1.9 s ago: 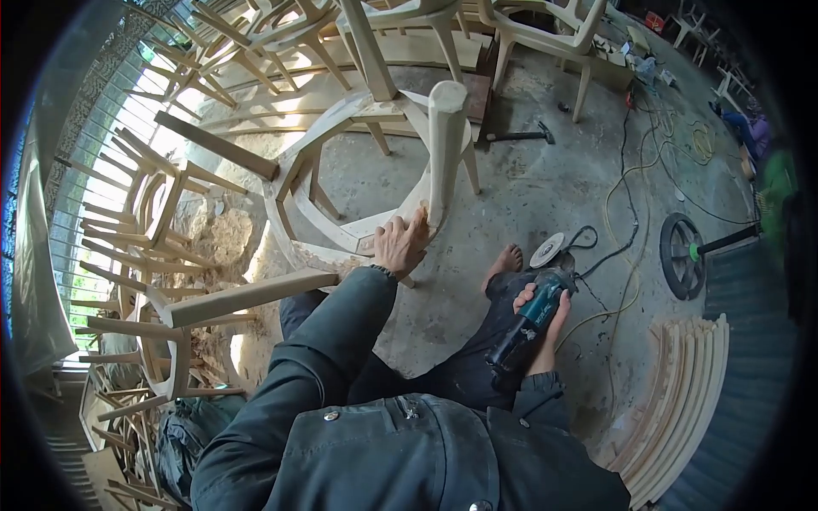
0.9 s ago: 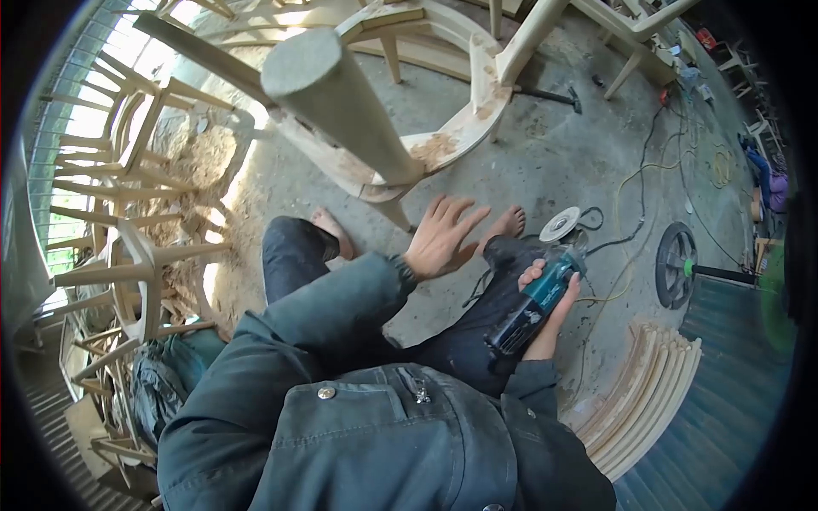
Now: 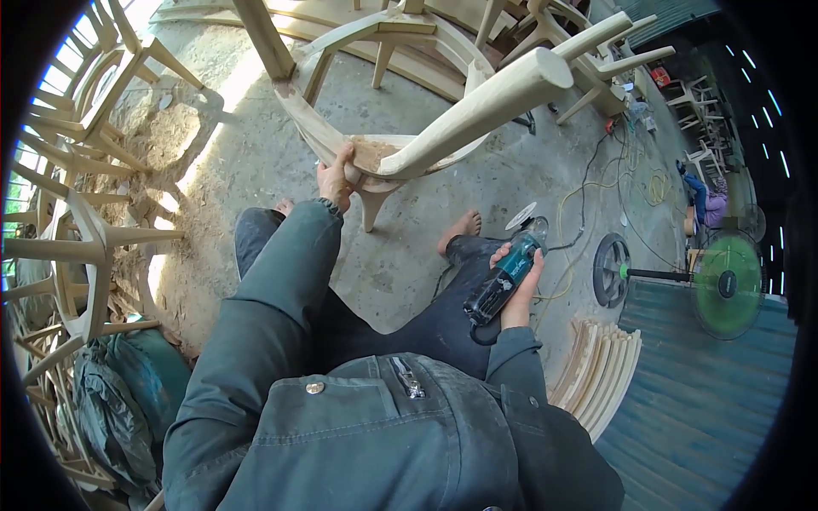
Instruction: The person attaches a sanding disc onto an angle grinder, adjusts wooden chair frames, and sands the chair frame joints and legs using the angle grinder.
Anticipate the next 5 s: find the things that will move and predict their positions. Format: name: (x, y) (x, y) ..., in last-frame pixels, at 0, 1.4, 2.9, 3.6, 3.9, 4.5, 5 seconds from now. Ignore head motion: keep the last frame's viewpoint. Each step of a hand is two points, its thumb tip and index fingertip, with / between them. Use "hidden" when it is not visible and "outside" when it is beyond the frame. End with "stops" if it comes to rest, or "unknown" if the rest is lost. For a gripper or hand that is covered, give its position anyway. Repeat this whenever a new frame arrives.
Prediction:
teal angle grinder: (511, 268) (515, 277) (604, 250) (513, 265) (479, 263) (491, 255) (493, 253)
wooden chair frame: (390, 100) (407, 151) (380, 100) stops
left hand: (348, 146)/(337, 149) (407, 237)/(396, 229) (413, 254)/(407, 234) (462, 276)/(456, 247) (461, 267)/(463, 255) (481, 253)/(478, 251) (492, 252)/(480, 248)
right hand: (543, 249)/(511, 245) (548, 259)/(517, 254) (590, 245)/(631, 229) (510, 270)/(527, 232) (484, 274)/(490, 240) (504, 252)/(504, 238) (503, 248)/(499, 239)

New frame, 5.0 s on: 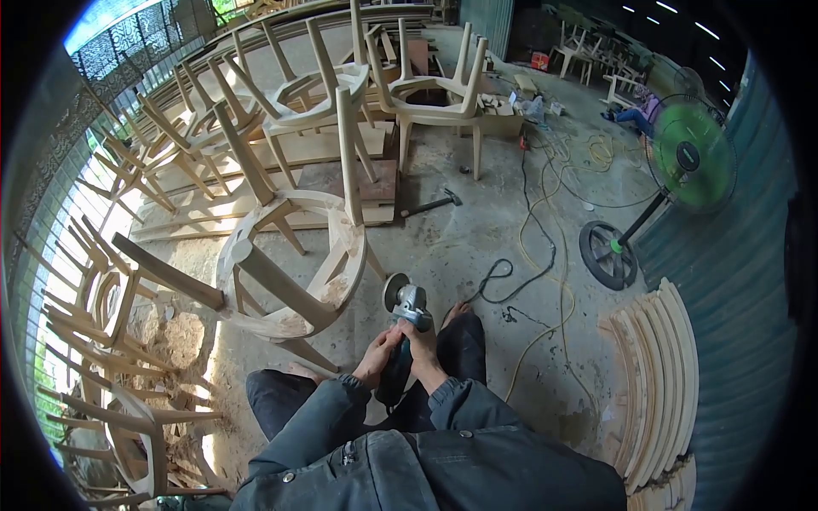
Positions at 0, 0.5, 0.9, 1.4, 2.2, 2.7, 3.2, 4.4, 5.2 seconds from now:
teal angle grinder: (404, 330) (401, 328) (399, 327) (403, 325) (407, 323) (400, 338) (388, 342) (368, 320) (374, 316)
wooden chair frame: (291, 263) (291, 263) (291, 263) (291, 263) (291, 263) (291, 263) (298, 259) (313, 251) (312, 249)
left hand: (398, 329)/(403, 331) (392, 333)/(398, 330) (390, 325)/(396, 326) (395, 324)/(399, 328) (397, 320)/(402, 331) (306, 313)/(268, 301) (320, 248)/(316, 257) (357, 222)/(351, 230) (354, 222)/(346, 230)
right hand: (400, 322)/(402, 316) (398, 323)/(401, 316) (396, 317)/(398, 309) (401, 318)/(403, 313) (404, 315)/(410, 307) (413, 308)/(399, 318) (391, 312)/(388, 315) (381, 295)/(371, 303) (385, 289)/(376, 298)

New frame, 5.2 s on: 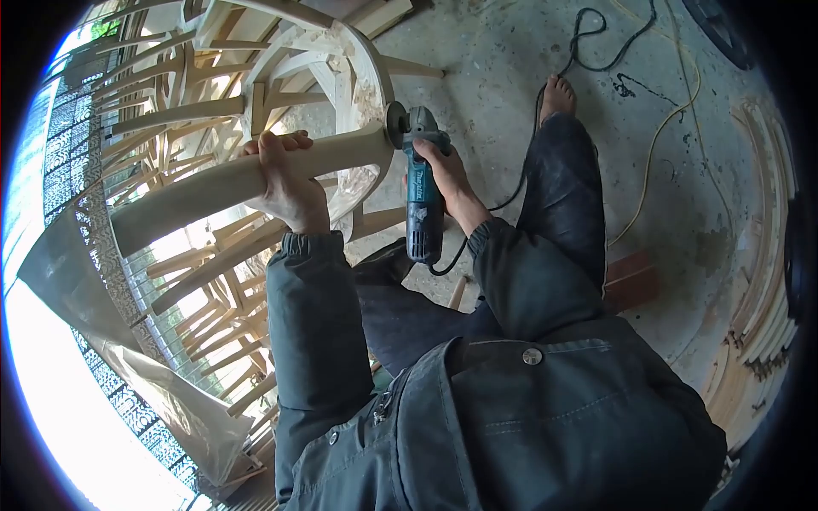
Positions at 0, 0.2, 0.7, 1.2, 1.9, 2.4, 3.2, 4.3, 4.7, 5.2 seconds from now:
teal angle grinder: (423, 185) (428, 192) (427, 185) (421, 180) (425, 174) (419, 201) (418, 185) (435, 169) (434, 199) (394, 233)
wooden chair frame: (313, 125) (315, 123) (315, 123) (314, 121) (315, 120) (313, 123) (316, 124) (292, 142) (297, 166) (299, 188)
left hand: (265, 133)/(270, 147) (265, 131)/(265, 144) (265, 132)/(269, 145) (268, 132)/(266, 148) (267, 130)/(263, 144) (267, 129)/(266, 144) (264, 130)/(264, 146) (259, 165)/(268, 179) (258, 281)/(254, 282) (258, 281)/(259, 285)
right hand: (416, 142)/(417, 151) (417, 148)/(420, 155) (418, 143)/(420, 151) (415, 135)/(415, 147) (416, 130)/(416, 144) (412, 160)/(411, 172) (418, 141)/(412, 157) (426, 133)/(432, 126) (409, 194)/(422, 159) (384, 249)/(376, 198)

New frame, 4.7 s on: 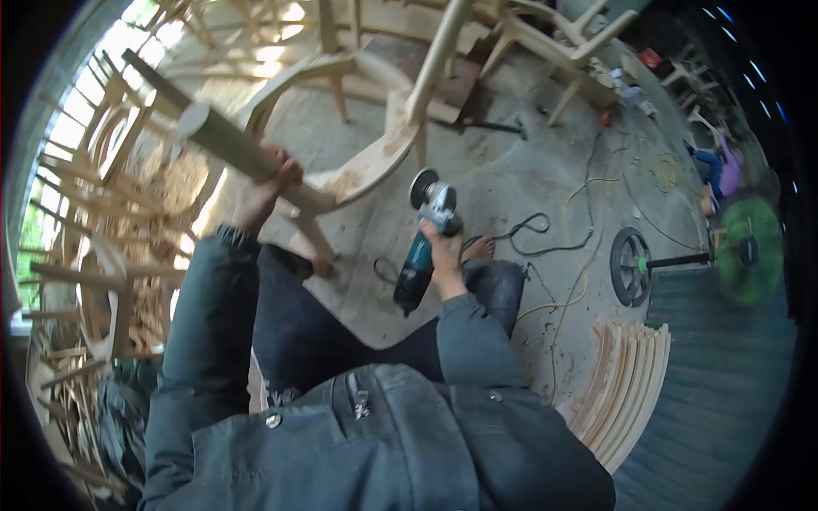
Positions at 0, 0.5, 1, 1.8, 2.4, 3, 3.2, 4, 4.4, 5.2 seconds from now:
teal angle grinder: (426, 240) (379, 239) (373, 232) (392, 231) (375, 233) (367, 241) (362, 241) (375, 234) (371, 235) (371, 224)
wooden chair frame: (330, 130) (313, 143) (313, 146) (312, 144) (313, 143) (310, 143) (311, 145) (307, 142) stops
right hand: (420, 224)/(435, 213) (360, 244)/(390, 207) (354, 238)/(381, 202) (377, 223)/(411, 200) (356, 238)/(388, 207) (349, 247)/(380, 209) (342, 246)/(373, 208) (355, 239)/(389, 208) (349, 234)/(387, 198) (341, 223)/(367, 178)

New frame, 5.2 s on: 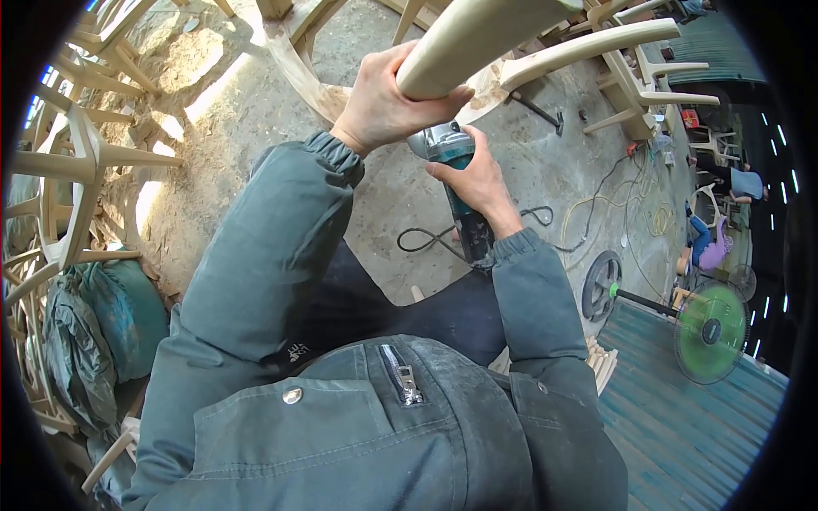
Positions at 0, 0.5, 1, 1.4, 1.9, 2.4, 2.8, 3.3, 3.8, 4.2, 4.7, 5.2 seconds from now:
teal angle grinder: (460, 183) (471, 175) (472, 253) (511, 284) (506, 289) (484, 285) (455, 268) (459, 265) (463, 261) (454, 260) (443, 250) (438, 249)
left hand: (466, 104)/(449, 69) (463, 103)/(448, 69) (397, 191)/(370, 166) (493, 329)/(479, 280) (489, 339)/(474, 282) (476, 334)/(469, 285) (455, 292)/(447, 296) (458, 292)/(450, 287) (455, 303)/(453, 277) (450, 260)/(443, 241) (443, 246)/(447, 234) (427, 233)/(445, 236)
right hand: (432, 169)/(468, 130) (445, 164)/(480, 124) (523, 227)/(475, 223) (563, 275)/(516, 271) (560, 279)/(514, 246) (545, 264)/(483, 256) (500, 237)/(458, 230) (501, 239)/(461, 228) (502, 250)/(463, 234) (484, 247)/(472, 226) (449, 250)/(475, 211) (435, 247)/(472, 212)

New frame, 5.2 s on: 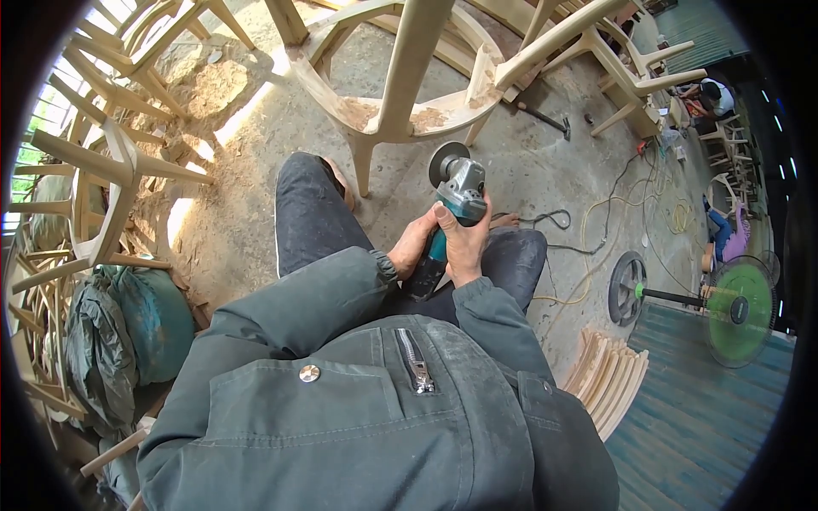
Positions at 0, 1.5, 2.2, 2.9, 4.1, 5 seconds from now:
teal angle grinder: (447, 220) (468, 205) (422, 151) (427, 158) (446, 153) (412, 129)
wooden chair frame: (396, 72) (408, 88) (411, 83) (412, 79) (406, 74) (396, 81)
left hand: (436, 206)/(455, 214) (346, 81)/(329, 76) (345, 72)/(330, 73) (345, 71)/(329, 73) (326, 70)/(317, 74) (346, 66)/(327, 67)
right hand: (441, 209)/(475, 185) (464, 187)/(485, 171) (402, 158)/(422, 118) (408, 165)/(425, 125) (434, 165)/(460, 135) (396, 130)/(414, 98)

